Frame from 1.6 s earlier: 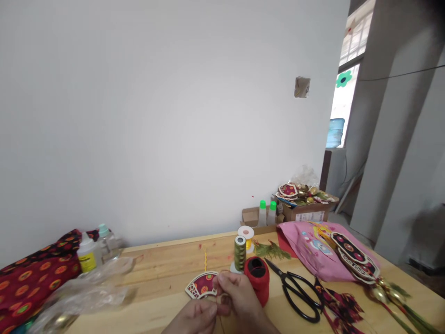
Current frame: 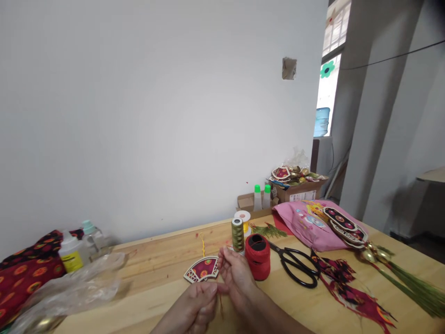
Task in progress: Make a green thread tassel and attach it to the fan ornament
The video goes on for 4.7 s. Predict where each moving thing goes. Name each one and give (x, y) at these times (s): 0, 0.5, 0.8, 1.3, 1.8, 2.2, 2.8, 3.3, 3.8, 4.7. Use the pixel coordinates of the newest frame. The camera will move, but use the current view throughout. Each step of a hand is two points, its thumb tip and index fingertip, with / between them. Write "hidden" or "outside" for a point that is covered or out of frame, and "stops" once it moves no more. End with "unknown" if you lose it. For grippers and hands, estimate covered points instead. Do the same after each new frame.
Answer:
green thread bundle: hidden (205, 285) (197, 298) (196, 292) (197, 290) (197, 271) (210, 271) (213, 265) (214, 271) (210, 270)
thin red thread piece: (221, 299) hidden hidden hidden hidden (210, 257) hidden hidden hidden (217, 254)
left hand: (216, 281)/(224, 292) (207, 270)/(209, 285) (203, 266)/(212, 268) (200, 262)/(211, 262) (203, 267)/(207, 278) (198, 252)/(208, 252) (213, 246)/(221, 248) (216, 247)/(220, 260) (219, 259)/(221, 262) (214, 253)/(217, 256)
right hand: (223, 243)/(222, 252) (219, 249)/(207, 279) (207, 287)/(212, 304) (215, 277)/(213, 289) (209, 280)/(199, 293) (220, 258)/(212, 267) (214, 267)/(213, 268) (217, 258)/(217, 268) (220, 262)/(221, 266) (216, 262)/(216, 268)

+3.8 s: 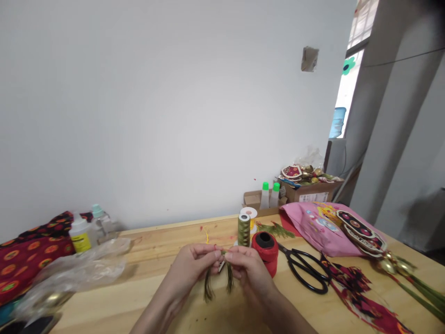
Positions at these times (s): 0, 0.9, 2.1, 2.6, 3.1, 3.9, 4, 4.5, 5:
green thread bundle: (219, 264) (216, 263) (199, 273) (208, 272) (211, 272) (207, 304) (207, 305) (211, 300) (217, 294)
thin red thread piece: hidden (223, 247) (221, 248) (220, 283) (231, 284) (228, 283) (229, 283) hidden hidden
left hand: (224, 253)/(227, 256) (220, 246)/(223, 249) (209, 247)/(215, 245) (216, 255)/(214, 252) (224, 270)/(231, 272) (220, 269)/(226, 275) (220, 269)/(226, 273) (221, 267)/(230, 267) (222, 267)/(237, 273)
right hand: (225, 256)/(227, 260) (222, 255)/(222, 262) (235, 252)/(229, 243) (212, 266)/(209, 268) (220, 258)/(218, 269) (220, 259)/(217, 268) (221, 258)/(218, 266) (220, 258)/(218, 262) (221, 258)/(217, 262)

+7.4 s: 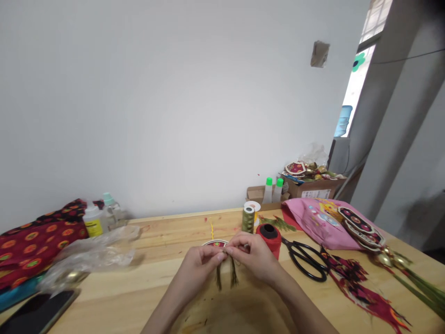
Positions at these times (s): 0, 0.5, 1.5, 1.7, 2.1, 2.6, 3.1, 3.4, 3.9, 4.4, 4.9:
green thread bundle: (226, 267) (225, 266) (220, 267) (219, 267) (221, 265) (227, 257) (229, 246) (232, 247) (224, 258) (218, 272) (232, 277)
left hand: (229, 254)/(236, 254) (221, 243)/(235, 242) (220, 243)/(230, 245) (223, 245)/(230, 250) (223, 244)/(232, 245) (231, 251)/(230, 250) (217, 244)/(220, 248) (210, 240)/(217, 245) (205, 232)/(202, 244) (214, 237)/(216, 243) (239, 251)/(236, 259)
right hand: (228, 248)/(226, 254) (228, 251)/(223, 256) (222, 241)/(219, 247) (222, 242)/(220, 248) (228, 238)/(226, 247) (224, 234)/(219, 238) (237, 228)/(234, 233) (238, 227)/(237, 232) (233, 233)/(237, 245) (226, 248)/(226, 253) (234, 234)/(228, 236)

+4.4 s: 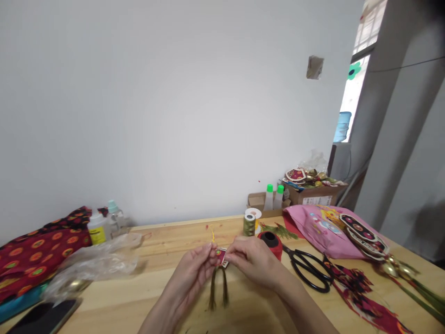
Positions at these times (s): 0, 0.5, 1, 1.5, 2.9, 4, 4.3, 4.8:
green thread bundle: (219, 281) (234, 286) (233, 274) (231, 271) (234, 264) (222, 250) (227, 249) (247, 257)
thin red thread piece: (221, 250) (225, 250) (228, 249) (228, 250) (227, 244) (230, 235) (237, 233) (249, 242)
left hand: (215, 245)/(217, 251) (240, 259)/(238, 268) (227, 247)/(227, 253) (226, 254)/(225, 252) (225, 250)/(226, 245) (208, 242)/(209, 239) (219, 245)/(220, 247) (235, 255)/(239, 260)
right hand: (227, 256)/(228, 262) (235, 242)/(230, 244) (232, 253)/(235, 255) (231, 253)/(231, 258) (233, 251)/(224, 242) (246, 233)/(245, 239) (252, 228)/(251, 235) (253, 218)/(254, 226)

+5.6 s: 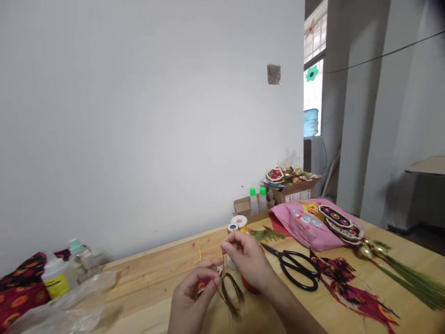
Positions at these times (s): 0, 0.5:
green thread bundle: (231, 289) (205, 314)
thin red thread piece: (223, 265) (220, 305)
right hand: (223, 246)/(224, 251) (235, 230)/(227, 229)

